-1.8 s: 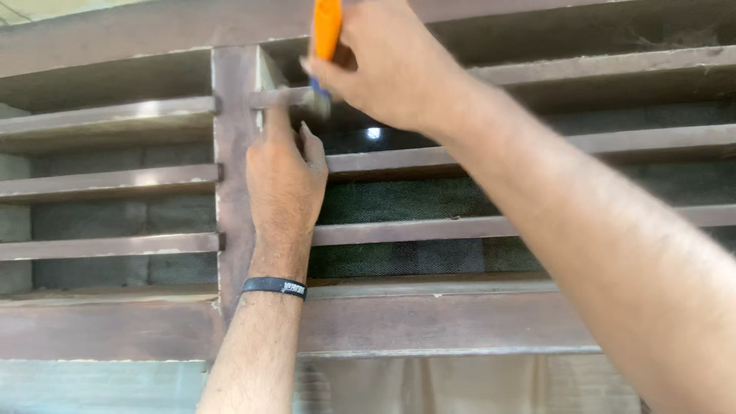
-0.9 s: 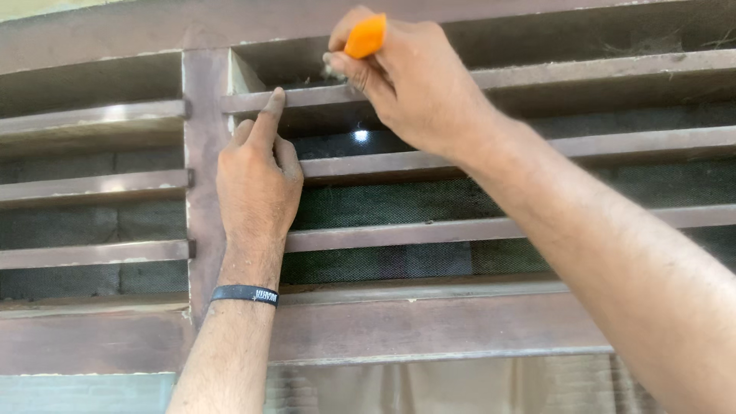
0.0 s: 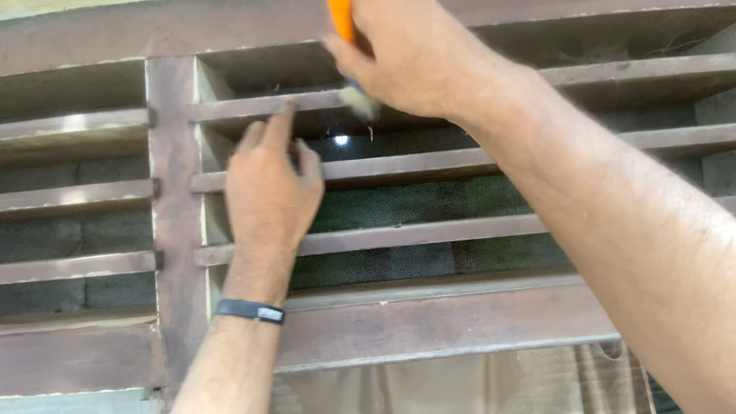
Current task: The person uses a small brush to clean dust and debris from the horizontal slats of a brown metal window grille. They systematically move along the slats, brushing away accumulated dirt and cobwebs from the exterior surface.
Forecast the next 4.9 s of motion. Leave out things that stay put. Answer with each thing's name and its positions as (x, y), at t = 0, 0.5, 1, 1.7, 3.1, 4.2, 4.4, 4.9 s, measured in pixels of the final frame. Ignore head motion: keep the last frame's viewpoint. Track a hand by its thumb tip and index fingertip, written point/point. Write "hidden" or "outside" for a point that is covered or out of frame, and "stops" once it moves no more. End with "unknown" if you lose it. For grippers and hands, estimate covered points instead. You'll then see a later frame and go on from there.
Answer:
small orange-handled paintbrush: (345, 32) (380, 34) (396, 23) (401, 10) (461, 30) (516, 21) (510, 35) (524, 33)
left hand: (301, 143)/(288, 102) (341, 152)/(335, 99) (339, 151)/(336, 98) (342, 148)/(336, 97) (400, 141)/(397, 92) (432, 135)/(437, 89) (439, 136)/(446, 90) (442, 135)/(447, 90)
right hand: (331, 39)/(345, 45) (365, 48)/(384, 37) (376, 33)/(398, 28) (391, 34)/(410, 14) (460, 48)/(478, 27) (504, 39)/(513, 36) (497, 52)/(504, 47) (506, 40)/(514, 31)

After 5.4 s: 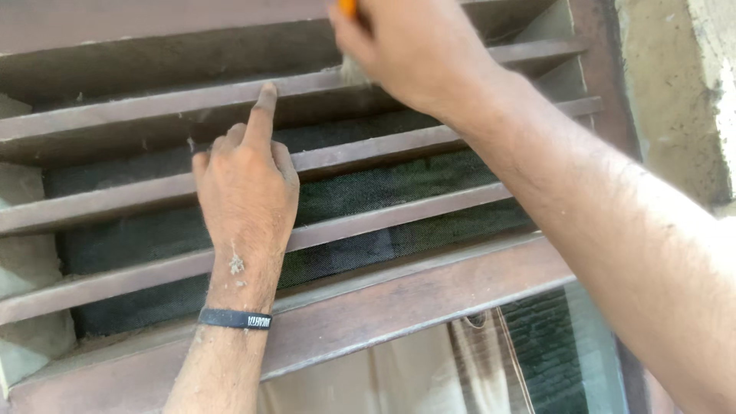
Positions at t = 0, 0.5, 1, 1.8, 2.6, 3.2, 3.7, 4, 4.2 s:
small orange-handled paintbrush: (348, 12) (467, 36) (452, 44) (413, 54) (349, 55) (426, 2) (356, 23) (366, 1) (347, 10)
left hand: (271, 144)/(261, 92) (275, 145)/(261, 91) (277, 145)/(262, 92) (278, 150)/(263, 99) (226, 162)/(209, 142) (254, 155)/(235, 130) (308, 130)/(283, 82) (308, 132)/(286, 88) (307, 133)/(286, 88)
right hand: (330, 22)/(347, 25) (436, 40)/(439, 38) (408, 45)/(411, 42) (387, 52)/(390, 50) (310, 64)/(309, 58) (406, 0)/outside (353, 45)/(363, 26) (349, 13)/outside (343, 36)/(359, 24)

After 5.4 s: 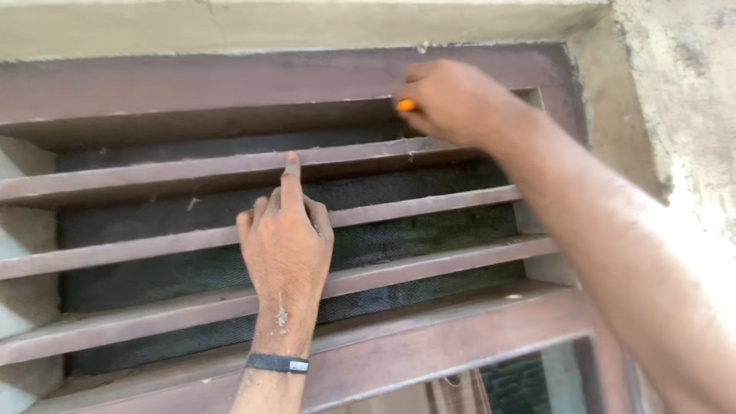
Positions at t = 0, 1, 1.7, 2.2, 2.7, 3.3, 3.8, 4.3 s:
small orange-handled paintbrush: (406, 106) (458, 101) (421, 100) (501, 119) (520, 149) (492, 131) (497, 129) (517, 132)
left hand: (309, 203)/(288, 160) (395, 196)/(382, 153) (399, 195)/(383, 153) (398, 194)/(382, 151) (395, 197)/(382, 157) (394, 197)/(380, 158) (394, 195)/(380, 155) (398, 193)/(385, 152)
right hand: (411, 115)/(415, 111) (435, 113)/(446, 112) (401, 116)/(409, 108) (485, 117)/(478, 119) (504, 142)/(496, 147) (474, 131)/(480, 126) (472, 120)/(478, 120) (494, 124)/(497, 126)

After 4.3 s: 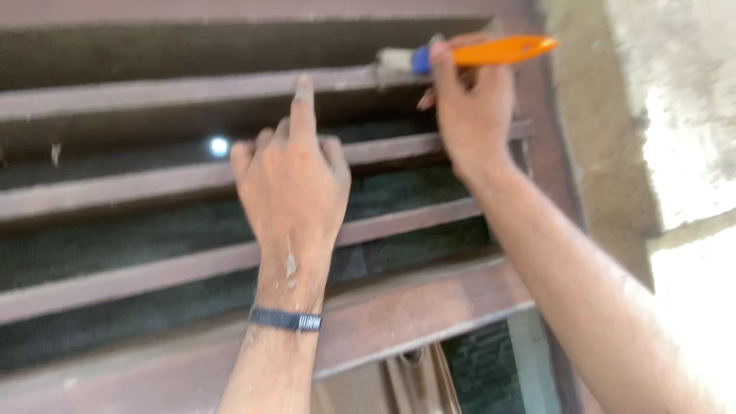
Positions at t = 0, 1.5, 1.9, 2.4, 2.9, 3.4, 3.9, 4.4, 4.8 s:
small orange-handled paintbrush: (466, 55) (525, 10) (430, 23) outside (557, 8) outside outside (518, 64) (454, 98)
left hand: (321, 137)/(296, 80) (319, 140)/(294, 84) (376, 133)/(355, 77) (373, 131)/(354, 81) (373, 133)/(354, 83) (473, 124)/(455, 70) (476, 120)/(455, 62) (438, 139)/(419, 111) (332, 150)/(306, 169)
right hand: (437, 44)/(442, 50) (495, 19)/(505, 30) (417, 45)/(436, 27) (477, 16)/(494, 7) (549, 5)/(562, 18) outside (529, 20)/(539, 43) (489, 66)/(491, 64) (437, 95)/(441, 84)

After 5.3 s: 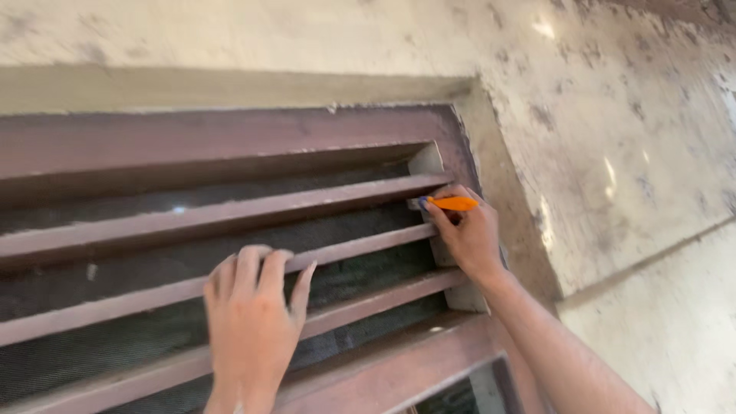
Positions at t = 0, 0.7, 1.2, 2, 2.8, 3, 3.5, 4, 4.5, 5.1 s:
small orange-handled paintbrush: (443, 204) (352, 217) (333, 214) outside outside outside outside outside outside outside
left hand: (310, 272)/(282, 259) (183, 302)/(160, 288) (206, 296)/(182, 285) outside outside outside outside outside outside outside
right hand: (427, 204)/(432, 199) (344, 224)/(349, 217) (332, 220)/(340, 211) outside outside outside outside outside outside outside

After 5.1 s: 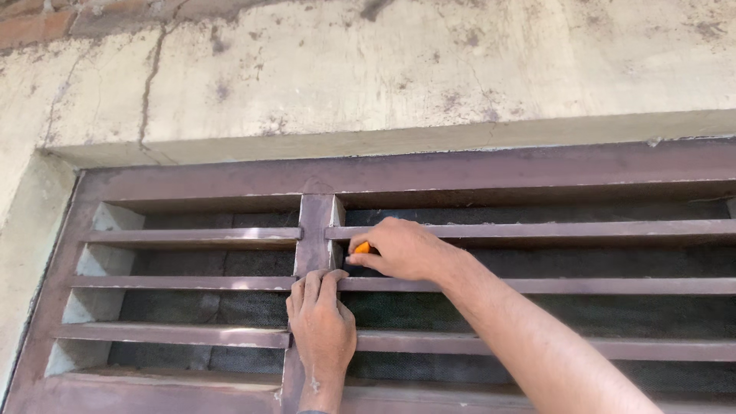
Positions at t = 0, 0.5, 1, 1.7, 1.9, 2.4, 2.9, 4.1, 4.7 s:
small orange-handled paintbrush: (360, 250) (393, 257) (410, 254) (432, 255) (441, 251) (475, 258) (490, 255) (546, 254) hidden
left hand: (335, 304)/(340, 274) (337, 298)/(341, 274) (372, 300)/(376, 274) (406, 298)/(413, 274) (406, 299)/(413, 276) (408, 293)/(416, 277) (409, 291)/(414, 275) (485, 289)/(476, 258) (517, 269)/(506, 242)
right hand: (357, 264)/(364, 262) (384, 264)/(394, 260) (407, 264)/(415, 260) (430, 264)/(432, 261) (442, 261)/(449, 256) (474, 262)/(486, 258) (481, 270)/(488, 261) (551, 264)/(542, 254) (562, 253)/(539, 253)

